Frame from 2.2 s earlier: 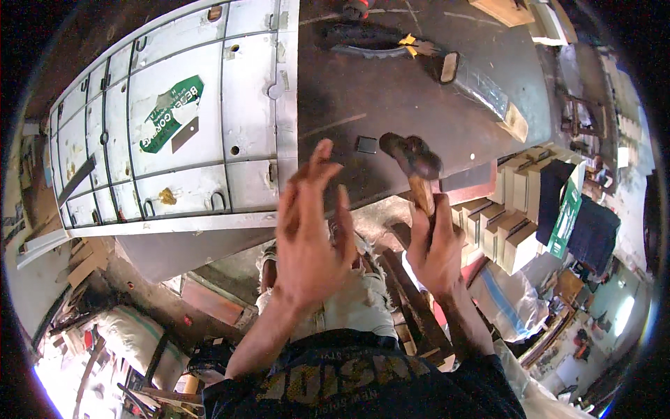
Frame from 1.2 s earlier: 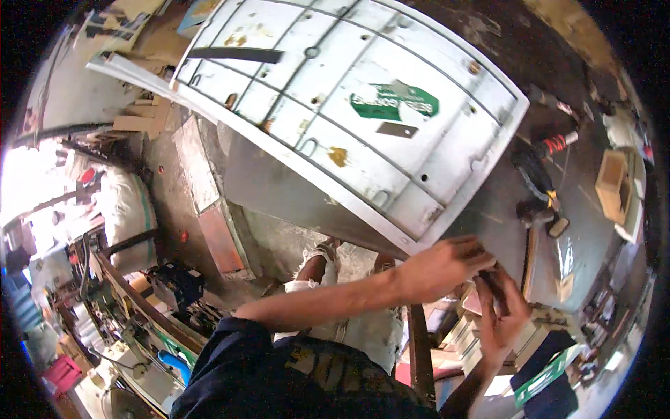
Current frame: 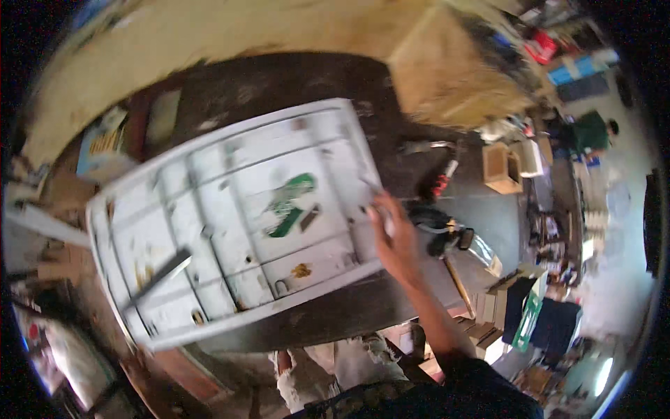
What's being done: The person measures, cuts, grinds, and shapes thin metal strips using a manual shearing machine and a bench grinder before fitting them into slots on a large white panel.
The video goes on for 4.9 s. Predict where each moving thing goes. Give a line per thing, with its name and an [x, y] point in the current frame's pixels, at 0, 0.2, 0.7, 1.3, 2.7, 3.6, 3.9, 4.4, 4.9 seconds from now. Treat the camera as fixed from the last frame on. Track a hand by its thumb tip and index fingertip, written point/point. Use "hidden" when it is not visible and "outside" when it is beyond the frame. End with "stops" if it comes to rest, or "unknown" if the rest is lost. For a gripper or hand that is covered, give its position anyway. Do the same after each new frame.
small dark metal piece: [370, 186] [350, 166] [324, 228] [306, 223] hidden hidden hidden hidden hidden
large white slotted panel: [230, 220] [210, 228] [253, 235] [258, 238] stops
tape-wrapped wooden block: [479, 251] [479, 251] [479, 251] [479, 251] [501, 227] [318, 239] [404, 237] [416, 235] [347, 211]
left hand: [132, 325]/[125, 317] [227, 376]/[217, 366] [293, 416]/[287, 400] [265, 261]/[262, 231] [289, 244]/[294, 202] [258, 245]/[220, 192] [214, 329]/[190, 313] [214, 379]/[186, 369] [239, 374]/[211, 364]
right hand: [374, 212]/[377, 204] [356, 172]/[358, 169] [337, 228]/[330, 219] [324, 224]/[313, 214] [492, 239]/[508, 205] [341, 281]/[318, 191] [421, 264]/[404, 180] [473, 248]/[456, 168] [460, 220]/[432, 168]

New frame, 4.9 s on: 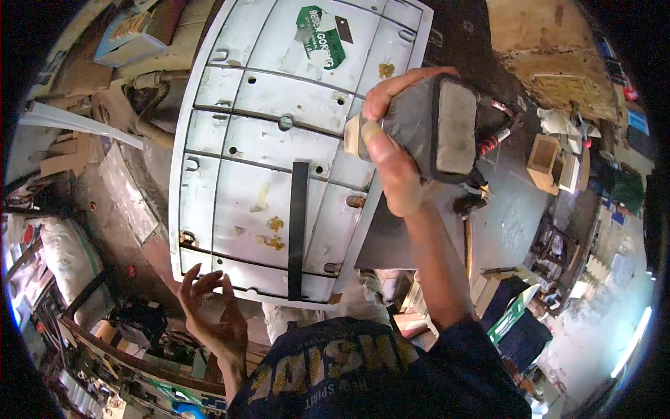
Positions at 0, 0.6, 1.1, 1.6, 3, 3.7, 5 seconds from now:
large white slotted panel: [290, 134] [277, 153] [289, 132] stops
tape-wrapped wooden block: [417, 128] [514, 185] [521, 197] [521, 197] hidden hidden hidden
long dark metal strip: [298, 230] [298, 230] [298, 230] [318, 292] [331, 398] [344, 416] [311, 403]
left hand: [227, 283]/[200, 267] [276, 318]/[290, 307] [256, 267]/[240, 259] [319, 334]/[341, 311] [370, 409]/[352, 398] outside/[355, 402] outside/[361, 393]
right hand: [546, 190]/[530, 124] [507, 166]/[523, 162] [440, 191]/[439, 178] [320, 302]/[287, 281] outside outside outside

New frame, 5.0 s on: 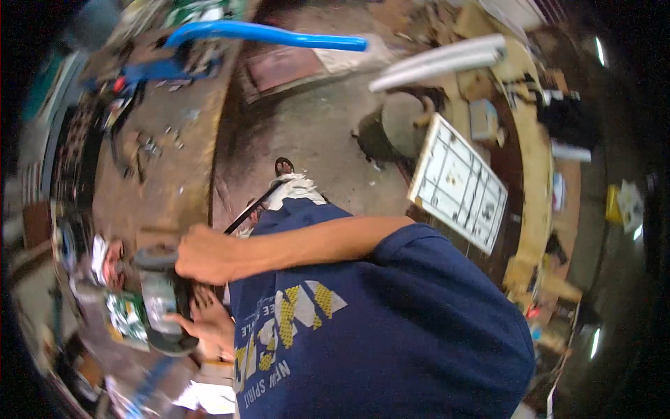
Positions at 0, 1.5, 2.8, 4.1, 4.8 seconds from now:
long dark metal strip: [251, 209] [250, 57] [120, 74] stops
blue machine lever handle: [267, 35] [267, 35] [256, 62] stops
left hand: [169, 314]/[193, 289] [261, 15]/[258, 16] [109, 76]/[108, 68] [111, 72]/[110, 66] [116, 68]/[114, 66]
right hand: [199, 274]/[201, 267] outside [284, 40]/[301, 46] [289, 45]/[307, 51] [287, 46]/[299, 51]

